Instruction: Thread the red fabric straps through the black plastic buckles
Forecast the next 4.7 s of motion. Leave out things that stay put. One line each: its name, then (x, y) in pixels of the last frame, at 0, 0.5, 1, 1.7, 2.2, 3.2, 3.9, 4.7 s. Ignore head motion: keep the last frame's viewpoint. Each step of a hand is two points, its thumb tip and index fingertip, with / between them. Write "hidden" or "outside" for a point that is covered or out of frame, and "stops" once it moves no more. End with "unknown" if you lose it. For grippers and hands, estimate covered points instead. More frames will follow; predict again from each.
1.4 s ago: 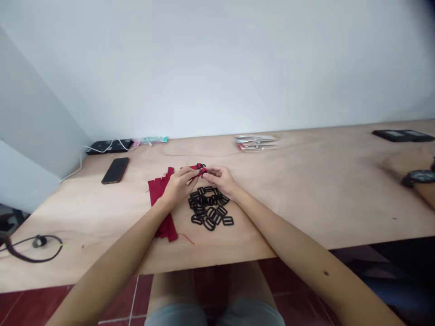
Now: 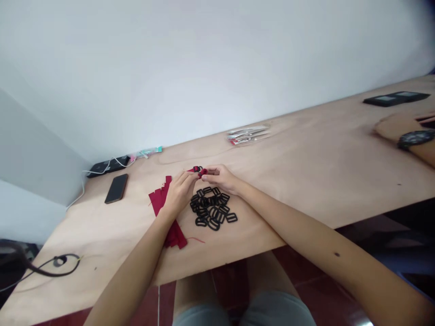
red fabric strap: (202, 173) (202, 175) (198, 177) (208, 177) (210, 173) (192, 169) (196, 171) (204, 184)
black plastic slider buckle: (201, 173) (200, 175) (198, 177) (198, 179) (195, 180) (176, 174) (189, 173) (197, 180)
black plastic loop buckle: hidden (211, 175) hidden hidden hidden (212, 165) (225, 188) (225, 188)
left hand: (194, 180)/(200, 178) (195, 180)/(199, 177) (198, 181)/(198, 176) (201, 184)/(202, 173) (202, 184)/(200, 171) (186, 176)/(181, 169) (188, 173)/(187, 172) (198, 180)/(196, 175)
right hand: (200, 178)/(198, 176) (198, 183)/(194, 178) (200, 180)/(199, 174) (203, 185)/(207, 180) (202, 181)/(201, 173) (211, 173)/(208, 164) (204, 174)/(202, 179) (210, 186)/(210, 193)

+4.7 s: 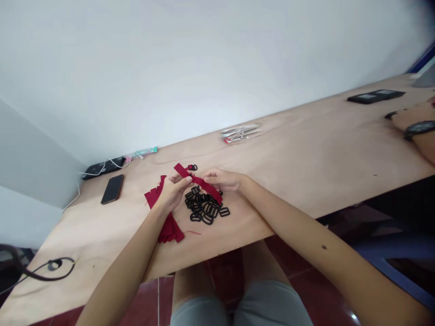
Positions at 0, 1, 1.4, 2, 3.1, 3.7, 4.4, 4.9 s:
red fabric strap: (198, 181) (211, 165) (198, 179) (157, 177) (164, 193) hidden hidden hidden
red fabric strap: (188, 168) (188, 168) (188, 168) (188, 168) (188, 168) (179, 181) (185, 179) (186, 180)
black plastic slider buckle: (191, 177) (196, 191) hidden hidden hidden hidden hidden hidden
left hand: (192, 177)/(190, 173) (209, 196)/(204, 187) (193, 175)/(190, 182) (162, 177)/(160, 181) (193, 190)/(186, 197) (188, 180)/(189, 176) (189, 179)/(191, 179) (190, 180)/(193, 178)
right hand: (203, 182)/(204, 189) (210, 166)/(208, 171) (198, 174)/(198, 182) (195, 174)/(190, 161) (193, 170)/(189, 161) (196, 174)/(196, 170) (195, 173)/(194, 173) (193, 177)/(193, 177)

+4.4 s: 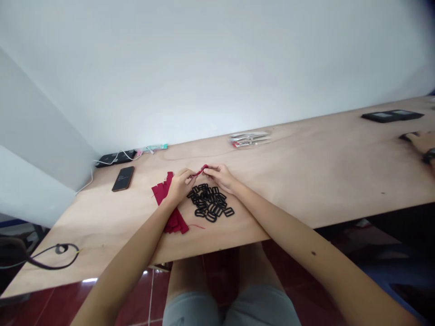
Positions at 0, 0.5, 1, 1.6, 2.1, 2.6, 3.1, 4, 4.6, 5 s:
red fabric strap: (202, 170) (203, 171) (204, 174) (203, 171) (202, 175) (207, 171) (208, 171) (194, 168) (192, 169) (198, 175)
black plastic slider buckle: (205, 168) (203, 171) (202, 176) (200, 173) (196, 176) (196, 176) (194, 178) (177, 173) (190, 173) (200, 175)
left hand: (196, 176)/(198, 177) (198, 177)/(200, 176) (198, 179)/(201, 181) (199, 178)/(201, 172) (199, 180)/(196, 176) (202, 179)/(202, 171) (201, 180)/(201, 174) (191, 170)/(189, 169) (190, 169)/(188, 169) (201, 178)/(197, 172)
right hand: (203, 171)/(202, 171) (201, 175)/(201, 175) (202, 179)/(200, 179) (201, 178)/(201, 170) (201, 181)/(207, 177) (202, 178)/(199, 167) (201, 178)/(200, 173) (211, 164)/(212, 161) (205, 166)/(202, 174) (203, 176)/(207, 181)

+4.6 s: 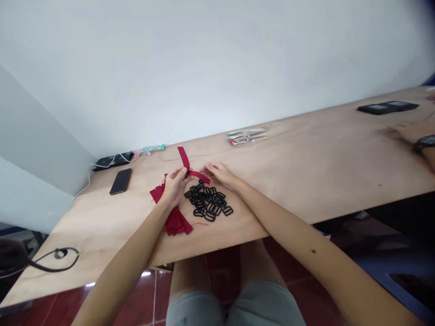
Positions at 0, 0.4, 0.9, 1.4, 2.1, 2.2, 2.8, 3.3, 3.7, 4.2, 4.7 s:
red fabric strap: (189, 169) (195, 174) (201, 174) (207, 174) (203, 181) (197, 177) (169, 195) hidden hidden hidden hidden
pile of red fabric straps: (172, 209) (172, 209) (172, 209) (172, 209) (172, 209) (172, 209) (172, 209) (170, 209) (172, 197) (174, 201) (174, 200)
black plastic slider buckle: (187, 173) (197, 175) (188, 170) (190, 172) hidden hidden hidden hidden hidden hidden hidden
left hand: (187, 170)/(185, 169) (199, 177)/(195, 172) (190, 173)/(186, 166) (192, 175)/(188, 168) (200, 179)/(199, 182) (194, 174)/(195, 178) (171, 184)/(167, 190) (175, 199)/(177, 190) (179, 190)/(180, 181) (170, 176)/(171, 179) (158, 155)/(162, 166)
right hand: (202, 165)/(199, 174) (200, 175)/(205, 181) (205, 176)/(209, 180) (210, 175)/(214, 183) (200, 187)/(204, 193) (204, 172)/(204, 185) (192, 187)/(185, 183) (190, 194)/(186, 196) (195, 181)/(194, 184) (205, 165)/(210, 175) (207, 150)/(212, 164)

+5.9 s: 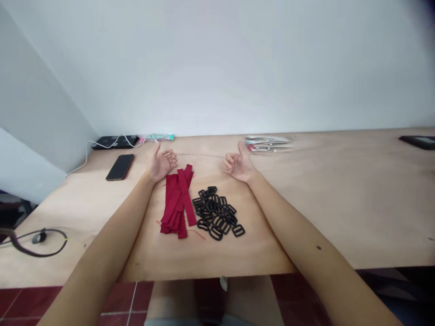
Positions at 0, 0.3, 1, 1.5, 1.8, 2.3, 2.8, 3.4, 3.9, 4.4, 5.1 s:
red fabric strap: hidden hidden hidden hidden hidden (174, 177) (190, 170) (191, 172) (195, 176) (201, 176) (207, 173)
black plastic slider buckle: (212, 190) (212, 190) (212, 190) (212, 190) (212, 190) (211, 187) (216, 172) (210, 174) (207, 174) (207, 175) (201, 173)
left hand: (159, 139)/(171, 153) (163, 141)/(172, 154) (164, 143)/(171, 156) (169, 151)/(167, 158) (181, 167)/(173, 172) (174, 169)/(170, 159) (200, 169)/(204, 170) (204, 175)/(210, 174) (203, 176)/(206, 172) (206, 183)/(209, 172) (200, 180)/(203, 170)
right hand: (242, 139)/(235, 162) (235, 143)/(239, 164) (230, 149)/(236, 166) (221, 155)/(230, 169) (212, 170)/(217, 180) (210, 190)/(208, 189) (216, 169)/(213, 170) (211, 172)/(209, 172) (207, 173)/(209, 176) (209, 173)/(212, 182) (217, 166)/(216, 163)

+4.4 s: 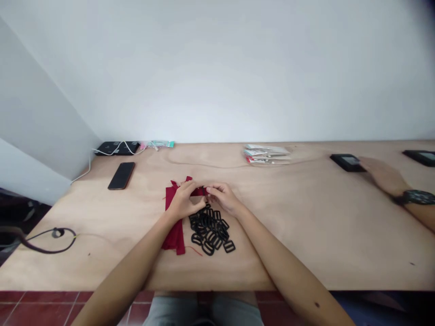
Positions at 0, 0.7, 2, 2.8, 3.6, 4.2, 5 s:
black plastic slider buckle: (204, 190) (198, 187) (203, 191) (205, 192) (192, 186) hidden hidden
left hand: (202, 197)/(205, 187) (197, 194)/(200, 184) (201, 197)/(205, 188) (202, 197)/(206, 188) (193, 192)/(196, 183) (195, 188)/(200, 186) (197, 190)/(202, 190)
right hand: (206, 189)/(208, 196) (213, 184)/(213, 179) (207, 188)/(208, 191) (206, 193)/(212, 187) (208, 185)/(211, 189) (201, 204)/(203, 197) (206, 190)/(208, 188)

